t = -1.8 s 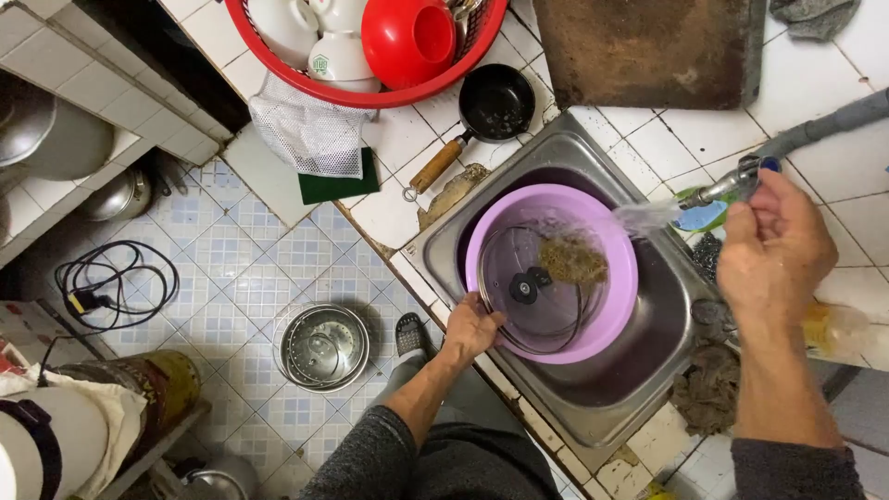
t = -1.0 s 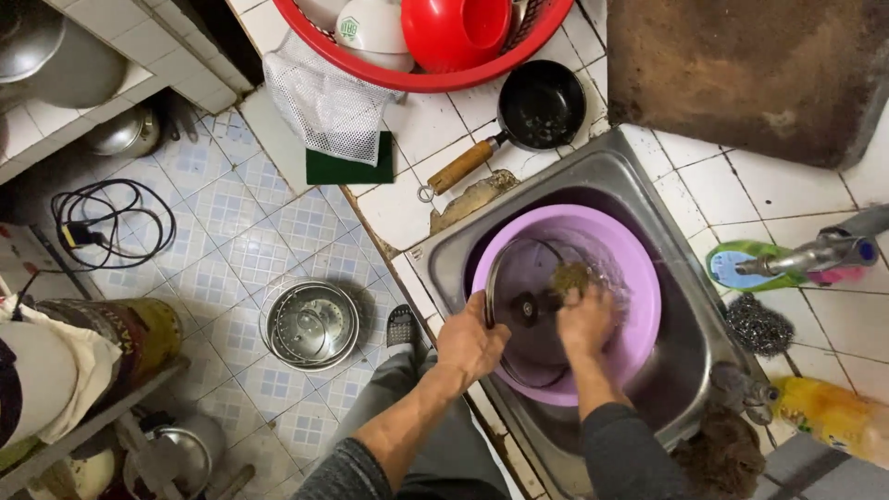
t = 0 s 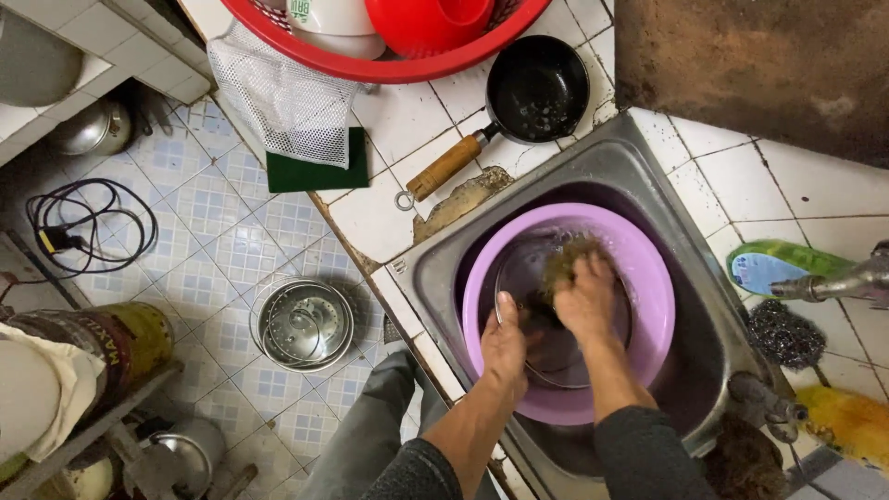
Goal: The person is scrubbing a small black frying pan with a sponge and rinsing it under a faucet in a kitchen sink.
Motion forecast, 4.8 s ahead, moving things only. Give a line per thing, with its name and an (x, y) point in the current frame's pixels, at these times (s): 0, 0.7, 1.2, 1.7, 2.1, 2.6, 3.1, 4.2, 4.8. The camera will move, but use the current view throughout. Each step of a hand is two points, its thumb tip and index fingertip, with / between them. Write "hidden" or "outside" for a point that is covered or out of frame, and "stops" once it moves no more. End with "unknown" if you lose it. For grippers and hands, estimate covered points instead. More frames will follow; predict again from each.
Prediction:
glass lid with black knob: (556, 306) (558, 309) (565, 305) (557, 307) (564, 308) (559, 311) (560, 309) (579, 311) (579, 320)
olive-brown scrubbing sponge: (572, 260) (604, 314) (526, 264) (565, 328) (534, 258) (564, 349) (588, 263) (581, 340) (618, 268)
left hand: (502, 292)/(503, 306) (503, 288)/(509, 296) (510, 277)/(512, 295) (501, 285)/(513, 283) (496, 286)/(509, 290) (504, 282)/(512, 286) (502, 280)/(515, 288) (552, 300)/(512, 271) (568, 349)/(577, 351)
right hand: (565, 280)/(576, 263) (604, 345)/(604, 325) (518, 305)/(522, 278) (553, 358)/(553, 333) (524, 285)/(527, 269) (555, 383)/(562, 360) (571, 304)/(582, 273) (608, 373)/(608, 357) (603, 317)/(633, 277)

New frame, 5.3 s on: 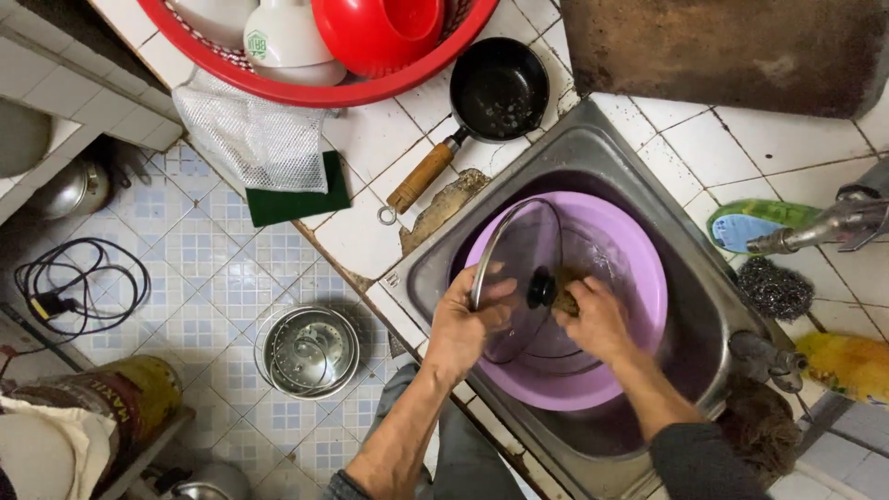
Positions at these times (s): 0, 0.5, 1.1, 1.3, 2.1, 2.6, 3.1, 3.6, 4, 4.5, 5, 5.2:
glass lid with black knob: (520, 281) (527, 280) (561, 262) (545, 287) (526, 296) (545, 288) (535, 287) (536, 294) (537, 285) (581, 274) (584, 275) (595, 288)
olive-brown scrubbing sponge: (567, 296) (578, 263) (542, 286) (592, 231) (583, 273) (578, 243) (517, 324) (576, 311) (585, 291) (581, 300) (583, 307) (592, 327)
left hand: (511, 315)/(504, 270) (514, 322)/(498, 311) (536, 344)/(525, 340) (531, 358)/(524, 354) (497, 264)/(489, 255) (507, 254)/(509, 245) (484, 256)/(485, 248) (486, 256)/(494, 248) (513, 258)/(510, 244) (574, 301)/(573, 277) (576, 301)/(573, 275) (580, 344)/(575, 313)
right hand: (558, 313)/(568, 290) (566, 257)/(580, 246) (559, 301)/(545, 278) (585, 223)/(594, 203) (585, 278)/(584, 257) (569, 246)/(577, 235) (500, 341)/(510, 307) (579, 326)/(594, 303) (580, 318)/(591, 284) (581, 309)/(584, 293) (570, 314)/(575, 299) (594, 313)/(597, 306)

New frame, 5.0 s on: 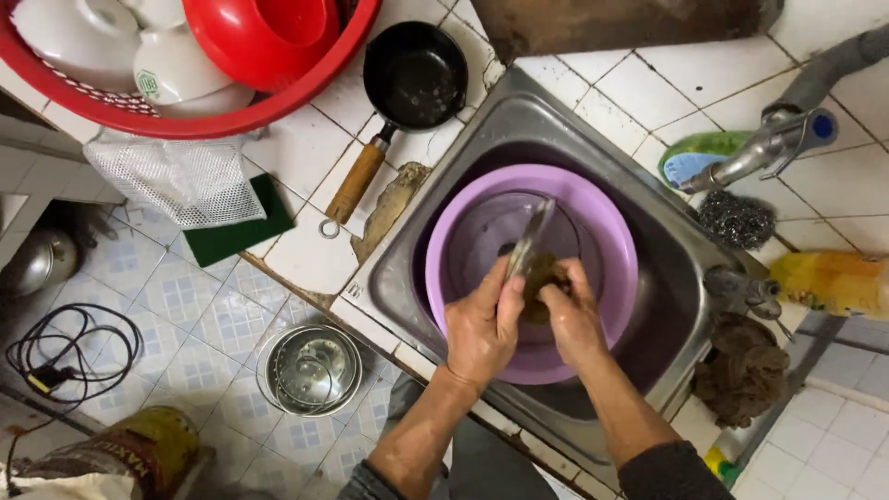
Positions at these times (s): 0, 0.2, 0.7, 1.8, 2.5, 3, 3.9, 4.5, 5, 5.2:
glass lid with black knob: (528, 253) (543, 263) (513, 271) (480, 285) (486, 286) (490, 279) (492, 283) (498, 290) (579, 293) (585, 287)
olive-brown scrubbing sponge: (545, 281) (558, 298) (552, 273) (530, 253) (509, 220) (473, 319) (502, 233) (560, 240) (530, 260) (530, 260)
left hand: (523, 281)/(518, 255) (536, 324)/(528, 292) (517, 324)/(496, 332) (477, 321)/(462, 304) (477, 325)/(464, 307) (444, 286)/(465, 311) (427, 276)/(460, 283) (482, 314)/(473, 305) (583, 385)/(583, 352) (604, 379)/(592, 376)
right hand: (533, 290)/(536, 274) (558, 284)/(559, 277) (557, 275)/(555, 272) (545, 284)/(541, 255) (510, 235)/(524, 229) (474, 355)/(474, 331) (505, 248)/(509, 236) (567, 245)/(576, 235) (571, 317)/(610, 318) (616, 326)/(626, 287)

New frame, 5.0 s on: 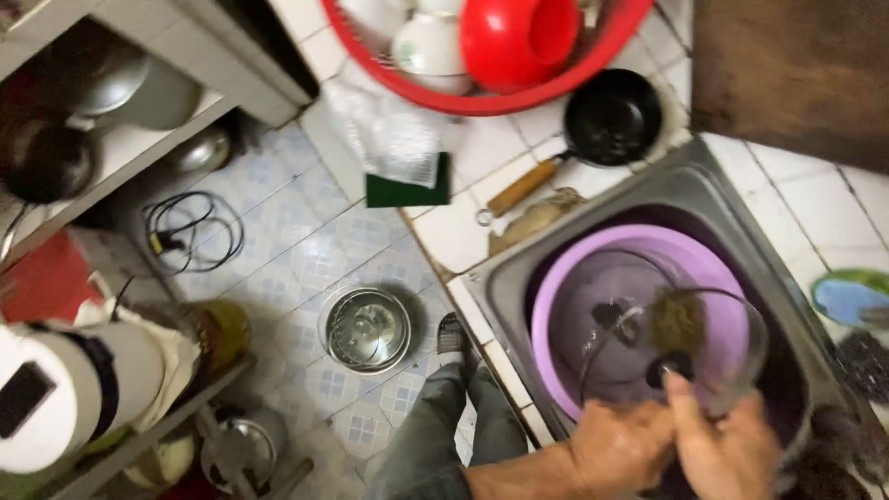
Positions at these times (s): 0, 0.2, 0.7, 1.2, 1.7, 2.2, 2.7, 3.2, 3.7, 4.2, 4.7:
glass lid with black knob: (671, 364) (675, 363) (707, 364) (691, 356) (677, 332) (646, 241) (598, 148) (606, 139) stops
olive-brown scrubbing sponge: (678, 322) (678, 322) (678, 322) (678, 322) (678, 322) (678, 322) (678, 322) (678, 322) (667, 304) (626, 306) (580, 292)
small black frying pan with wooden handle: (613, 117) (613, 117) (613, 117) (605, 113) (568, 153) (465, 254) (493, 296) (560, 325) (583, 313) (595, 305) (590, 303)
left hand: (663, 447)/(675, 416) (688, 450)/(675, 443) (606, 321)/(609, 321) (525, 202)/(506, 182) (498, 228)/(478, 231) (407, 344)/(396, 339) (425, 389)/(410, 360) (476, 401)/(465, 369) (530, 369)/(507, 352) (543, 353)/(547, 330) (548, 356)/(549, 335)
right hand: (675, 380)/(708, 398) (713, 408)/(734, 376) (762, 415)/(760, 375) (767, 408)/(768, 388) (732, 391)/(745, 372) (665, 319)/(695, 277) (623, 217)/(644, 180) (650, 164)/(664, 156) (648, 333)/(675, 299) (608, 322)/(620, 308) (564, 300)/(565, 287)

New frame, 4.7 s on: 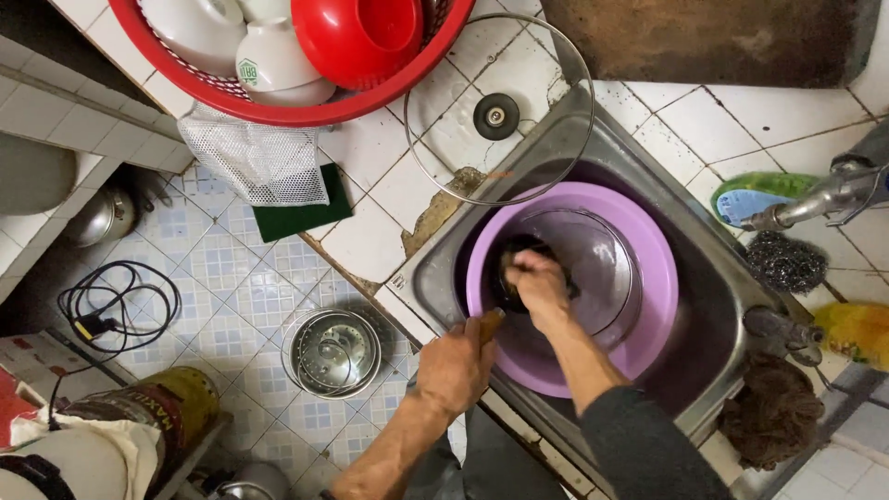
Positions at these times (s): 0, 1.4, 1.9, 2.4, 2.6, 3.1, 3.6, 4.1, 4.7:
olive-brown scrubbing sponge: (513, 267) (520, 276) (517, 279) (560, 244) (590, 265) (552, 257) (592, 253) (558, 294) (595, 287)
small black frying pan with wooden handle: (524, 275) (526, 268) (526, 267) (534, 265) (538, 264) (545, 245) (544, 256) (568, 247) (549, 256)
left hand: (494, 340)/(493, 317) (501, 337)/(487, 326) (502, 335)/(487, 331) (512, 331)/(480, 332) (510, 316)/(493, 327) (526, 300)/(532, 312) (524, 317)/(538, 330) (538, 278)/(545, 300) (541, 290)/(551, 307)
right hand: (506, 275)/(504, 262) (520, 286)/(511, 272) (511, 280)/(516, 269) (579, 252)/(585, 219) (595, 282)/(594, 259) (564, 259)/(564, 251) (595, 286)/(605, 262) (550, 300)/(560, 286) (600, 301)/(603, 281)

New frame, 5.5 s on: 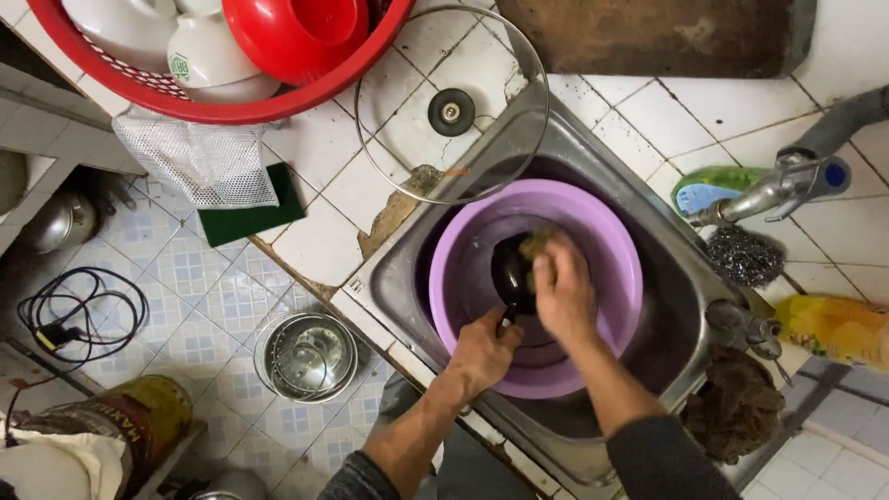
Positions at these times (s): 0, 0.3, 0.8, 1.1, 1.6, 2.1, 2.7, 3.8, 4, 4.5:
olive-brown scrubbing sponge: (539, 246) (570, 236) (552, 281) (528, 246) (518, 267) (556, 312) (552, 316) hidden hidden hidden
small black frying pan with wooden handle: (522, 272) (526, 277) (507, 274) (514, 289) (517, 306) (533, 269) (552, 272) (547, 282) (552, 284) (542, 287)
left hand: (525, 327)/(513, 319) (509, 341)/(495, 323) (490, 335)/(476, 314) (494, 343)/(485, 314) (501, 351)/(499, 340) (512, 337)/(504, 311) (527, 339)/(507, 313) (530, 319)/(527, 320) (529, 328)/(522, 303) (523, 340)/(516, 302)
right hand: (538, 258)/(546, 246) (571, 233)/(579, 224) (545, 277)/(545, 258) (529, 245)/(528, 259) (521, 271)/(511, 265) (578, 274)/(552, 264) (558, 294)/(570, 279) (562, 290)/(580, 265) (548, 291)/(577, 278) (573, 278)/(574, 282)

